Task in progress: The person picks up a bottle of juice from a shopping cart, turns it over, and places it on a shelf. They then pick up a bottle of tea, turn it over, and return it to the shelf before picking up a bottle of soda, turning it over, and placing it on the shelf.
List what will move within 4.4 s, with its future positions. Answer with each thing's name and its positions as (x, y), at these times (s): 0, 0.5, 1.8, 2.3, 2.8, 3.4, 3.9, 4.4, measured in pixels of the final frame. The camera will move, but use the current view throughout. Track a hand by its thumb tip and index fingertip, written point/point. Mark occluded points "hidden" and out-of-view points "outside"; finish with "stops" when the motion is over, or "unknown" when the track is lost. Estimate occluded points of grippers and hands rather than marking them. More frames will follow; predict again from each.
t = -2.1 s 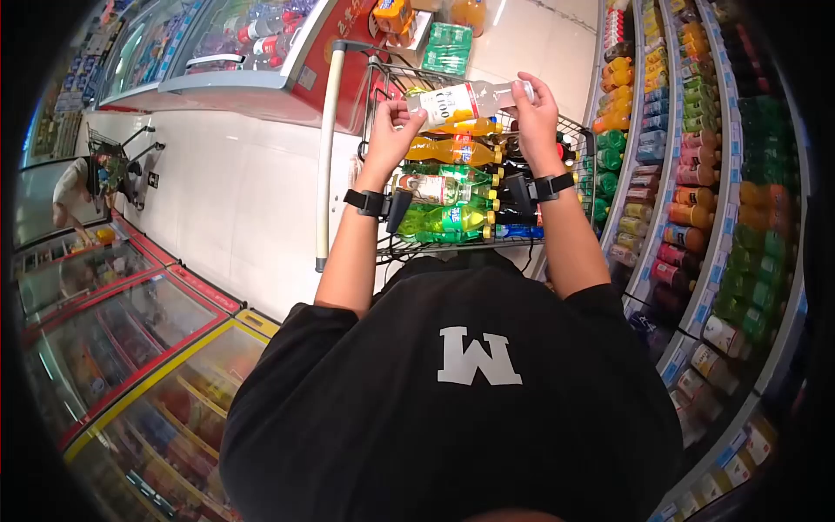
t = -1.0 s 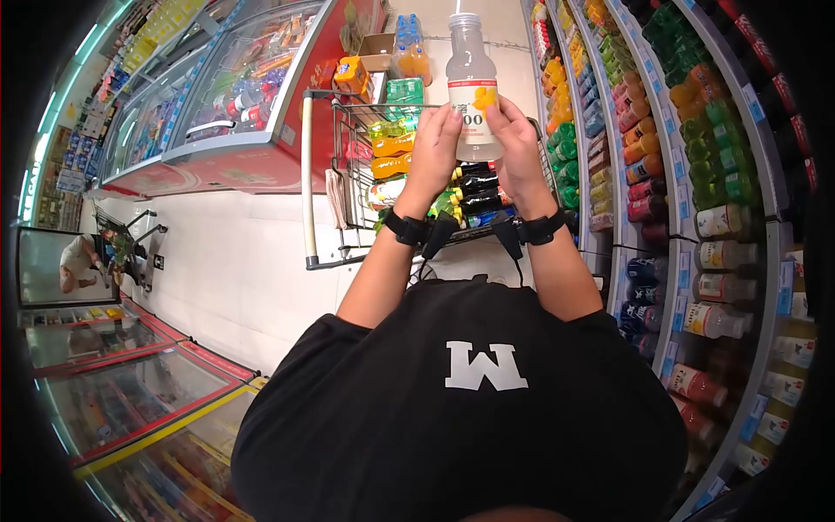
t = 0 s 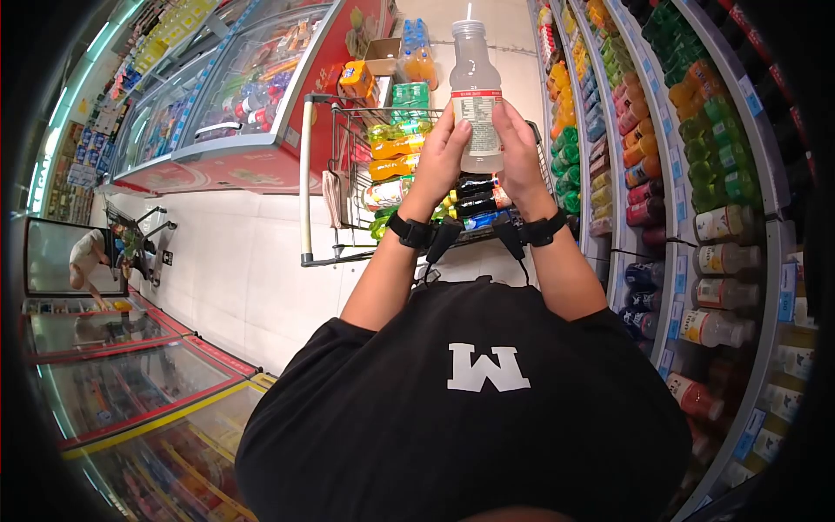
C100 juice bottle with white cap: (476, 99) (484, 98) (483, 96) (512, 110) (616, 199) (684, 249) (695, 273) (689, 281)
left hand: (476, 123)/(467, 94) (475, 122)/(457, 89) (486, 115)/(486, 103) (508, 128)/(505, 105) (621, 226)/(633, 187) (704, 283)/(722, 258) (706, 281)/(723, 270) (699, 285)/(721, 275)
right hand: (500, 105)/(478, 94) (501, 104)/(481, 92) (501, 109)/(490, 91) (525, 127)/(521, 107) (623, 220)/(643, 204) (706, 282)/(731, 287) (709, 281)/(731, 296) (698, 287)/(725, 304)

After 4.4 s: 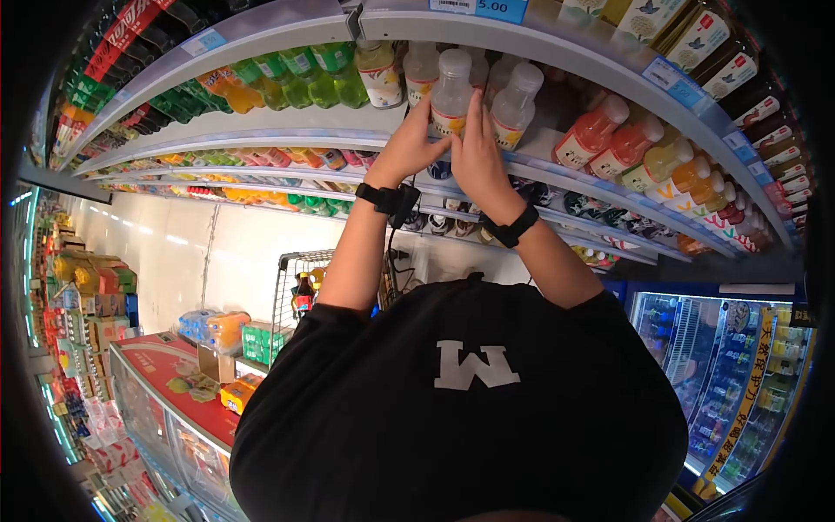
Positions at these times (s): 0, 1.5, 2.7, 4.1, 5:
C100 juice bottle with white cap: (450, 95) (463, 100) (480, 102) stops
wire shopping cart with white handle: (308, 298) (308, 298) (308, 298) (353, 429) (344, 421)
left hand: (453, 130)/(442, 90) (465, 135)/(453, 107) (376, 330)/(376, 330) (387, 471)/(381, 471) (387, 470)/(377, 477)
right hand: (455, 135)/(481, 93) (499, 137)/(539, 100) (447, 254)/(444, 251) (448, 313)/(447, 309) (419, 302)/(414, 288)

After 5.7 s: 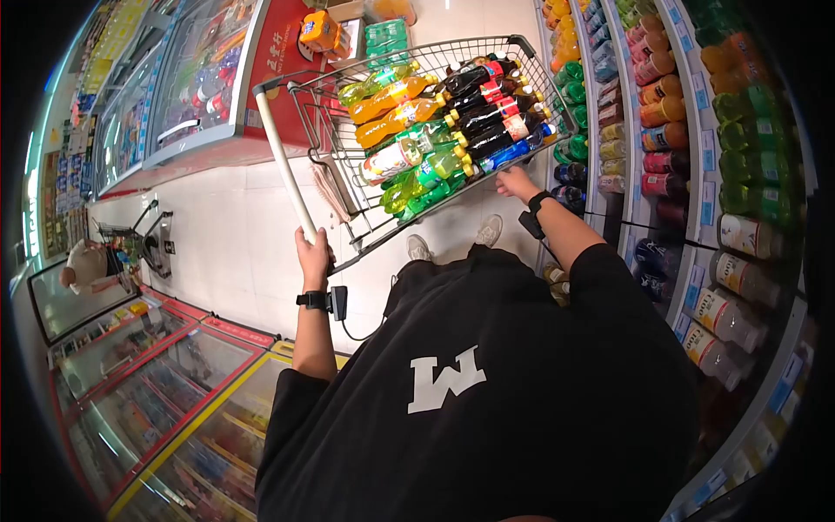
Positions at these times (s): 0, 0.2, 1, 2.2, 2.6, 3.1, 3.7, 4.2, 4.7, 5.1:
tea bottle with red and white illustrated label: (397, 158) (397, 158) (397, 158) (410, 119) (413, 117) (412, 88) (413, 41) (424, 38) (434, 14) (445, 14)
wire shopping cart with white handle: (425, 134) (422, 126) (427, 96) (419, 82) stops
left hand: (323, 229)/(312, 226) (324, 223)/(315, 221) (337, 187)/(326, 184) (379, 112)/(370, 113) (379, 109)/(369, 117) (360, 64)/(354, 75) (347, 40)/(339, 37) (355, 37)/(350, 22) (370, 17)/outside (403, 13)/outside
right hand: (496, 173)/(495, 176) (498, 176)/(496, 179) (529, 225)/(527, 231) (428, 78)/(427, 72) (429, 82)/(424, 70) (431, 46)/(419, 33) outside (394, 6)/(370, 12) outside outside

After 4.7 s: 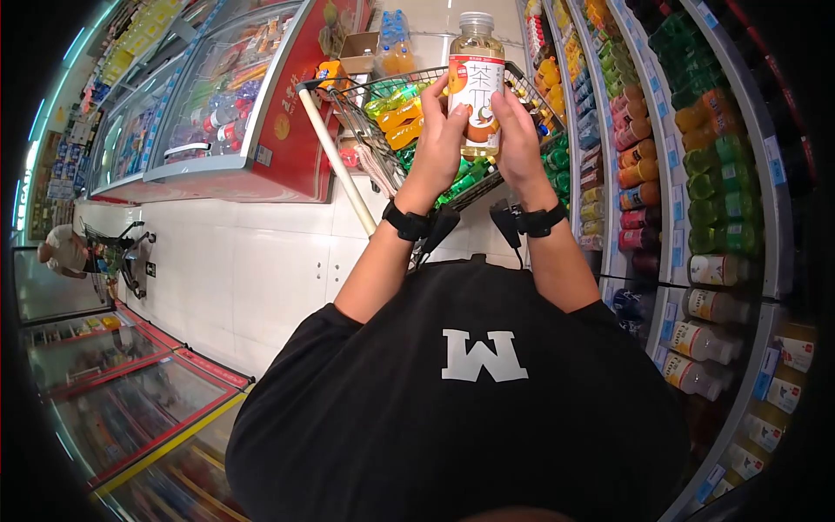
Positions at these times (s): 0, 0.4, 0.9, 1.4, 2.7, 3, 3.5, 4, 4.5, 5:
tea bottle with red and white illustrated label: (476, 87) (496, 93) (496, 103) (506, 108) (520, 115) (510, 108) (513, 107) (528, 114) (595, 157) (683, 215)
left hand: (463, 106)/(448, 76) (492, 112)/(468, 80) (486, 119)/(496, 101) (492, 121)/(507, 112) (517, 127)/(504, 100) (505, 118)/(499, 96) (504, 117)/(502, 105) (515, 117)/(525, 103) (586, 145)/(597, 146) (689, 219)/(688, 200)
right hand: (498, 94)/(479, 79) (522, 99)/(499, 86) (538, 112)/(522, 93) (528, 125)/(528, 93) (540, 117)/(525, 100) (548, 113)/(526, 90) (546, 115)/(532, 89) (548, 136)/(554, 98) (614, 178)/(605, 155) (688, 238)/(701, 218)

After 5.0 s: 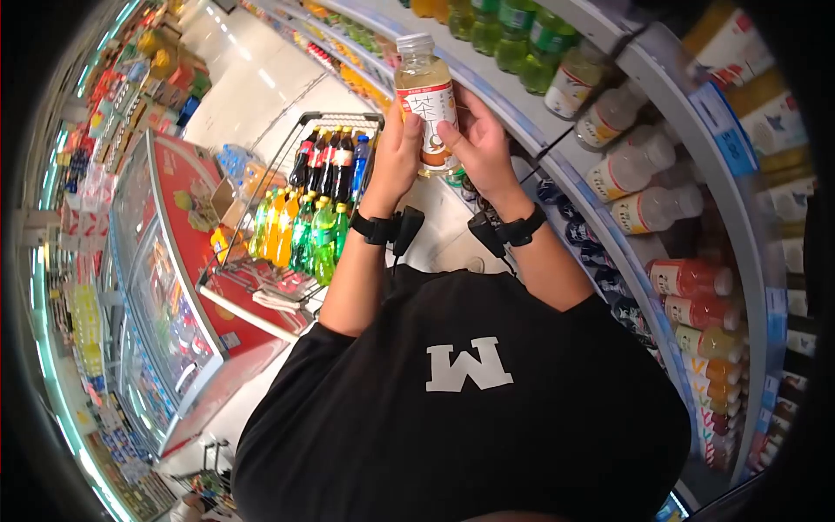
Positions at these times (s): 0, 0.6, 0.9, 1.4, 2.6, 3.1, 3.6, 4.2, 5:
tea bottle with red and white illustrated label: (427, 107) (559, 87) stops
left hand: (415, 110)/(420, 87) (548, 98)/(551, 65) (552, 104)/(561, 67) (546, 105)/(555, 75) (548, 115)/(556, 82) (477, 116)/(474, 96) (307, 218)/(309, 212) (279, 327)/(275, 323) (290, 330)/(297, 334)
right hand: (439, 123)/(447, 80) (551, 112)/(589, 84) (555, 116)/(595, 99) (551, 118)/(587, 107) (547, 119)/(584, 105) (539, 145)/(547, 124) (442, 207)/(439, 199) (457, 262)/(457, 260) (467, 275)/(467, 271)

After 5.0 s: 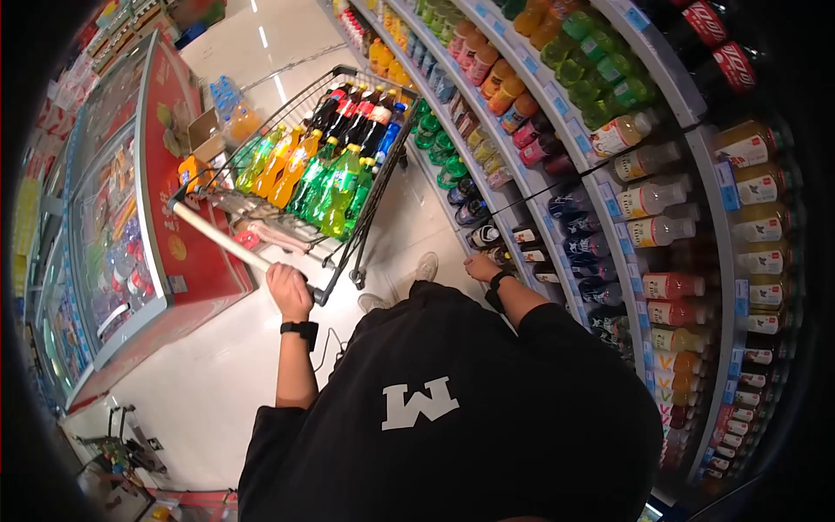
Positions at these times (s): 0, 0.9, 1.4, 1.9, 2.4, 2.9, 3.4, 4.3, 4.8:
wire shopping cart with white handle: (317, 167) (294, 156) (325, 116) (349, 94) (338, 62) (296, 81) (279, 83) (282, 71) (278, 69)
left hand: (298, 273)/(302, 282) (320, 235)/(321, 244) (336, 203)/(336, 216) (351, 173)/(349, 188) (335, 155)/(331, 155) (229, 152)/(228, 167) (233, 151)/(232, 167) (243, 128)/(245, 141) (218, 155)/(214, 155)
right hand: (467, 266)/(466, 263) (467, 257)/(466, 255) (473, 241)/(472, 243) (476, 233)/(475, 238) (463, 228)/(462, 230) (373, 158)/(386, 151) (379, 150)/(381, 136) (389, 108)/(391, 97) (388, 104)/(390, 94)

